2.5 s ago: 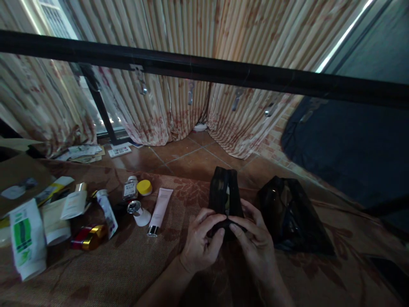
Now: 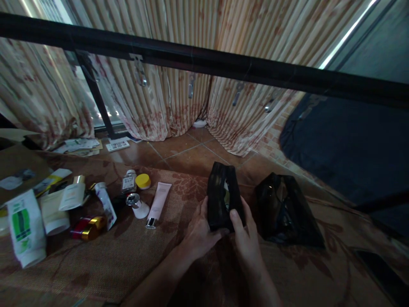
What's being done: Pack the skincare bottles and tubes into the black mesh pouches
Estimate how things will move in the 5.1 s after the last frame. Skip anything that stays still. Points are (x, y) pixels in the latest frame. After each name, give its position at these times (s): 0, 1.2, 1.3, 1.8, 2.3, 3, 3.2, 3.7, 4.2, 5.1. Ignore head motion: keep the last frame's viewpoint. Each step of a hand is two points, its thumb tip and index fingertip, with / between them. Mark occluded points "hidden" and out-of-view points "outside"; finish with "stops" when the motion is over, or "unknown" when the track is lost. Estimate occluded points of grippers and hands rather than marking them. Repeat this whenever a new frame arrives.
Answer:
right hand: (233, 211)/(238, 196) (259, 205)/(246, 198) (258, 203)/(244, 200) (244, 205)/(234, 207) (244, 204)/(233, 208) (244, 204)/(233, 209) (243, 204)/(233, 208) stops

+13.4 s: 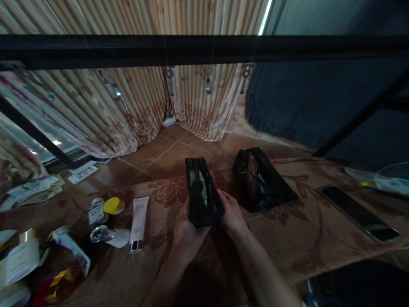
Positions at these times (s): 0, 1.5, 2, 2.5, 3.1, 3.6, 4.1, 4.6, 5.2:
left hand: (207, 222)/(195, 198) (201, 230)/(195, 218) (200, 228)/(197, 223) (198, 228)/(197, 224) (196, 230)/(198, 231) (197, 232)/(197, 233) (202, 229)/(196, 229) (198, 228)/(199, 232) (200, 228)/(196, 226)
right hand: (217, 189)/(211, 193) (224, 188)/(216, 190) (226, 187)/(216, 190) (227, 187)/(217, 190) (229, 186)/(218, 190) (225, 189)/(218, 191) stops

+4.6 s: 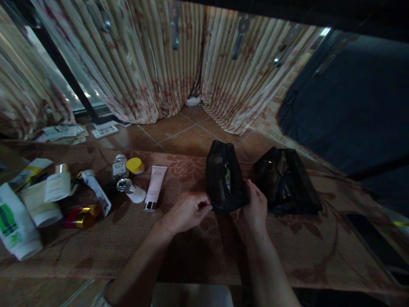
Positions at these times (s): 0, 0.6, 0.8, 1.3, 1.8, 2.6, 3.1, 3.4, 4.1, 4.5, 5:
right hand: (248, 180)/(239, 182) (247, 180)/(239, 181) (247, 181)/(239, 182) (246, 181)/(239, 183) (242, 185)/(238, 189) (232, 207)/(227, 206) (233, 206)/(229, 208) (227, 215)/(235, 224) (204, 224)/(206, 230) (205, 221)/(206, 228) (204, 220)/(206, 227)

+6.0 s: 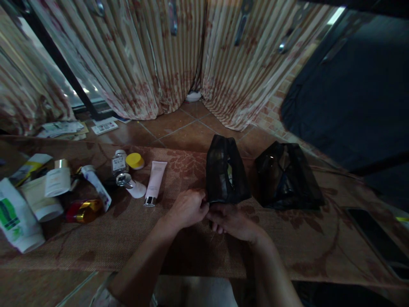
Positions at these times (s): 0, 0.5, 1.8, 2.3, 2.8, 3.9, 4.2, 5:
left hand: (205, 203)/(205, 205) (210, 203)/(206, 205) (206, 204)/(204, 205) (204, 203)/(204, 205) (203, 203)/(203, 205) (215, 202)/(208, 206) (214, 200)/(211, 205) (219, 195)/(209, 206)
right hand: (204, 214)/(207, 222) (205, 214)/(207, 222) (228, 206)/(224, 204) (229, 205)/(229, 206) (232, 205)/(230, 204) (237, 201)/(238, 205) (237, 201)/(237, 204) (239, 198)/(247, 206)

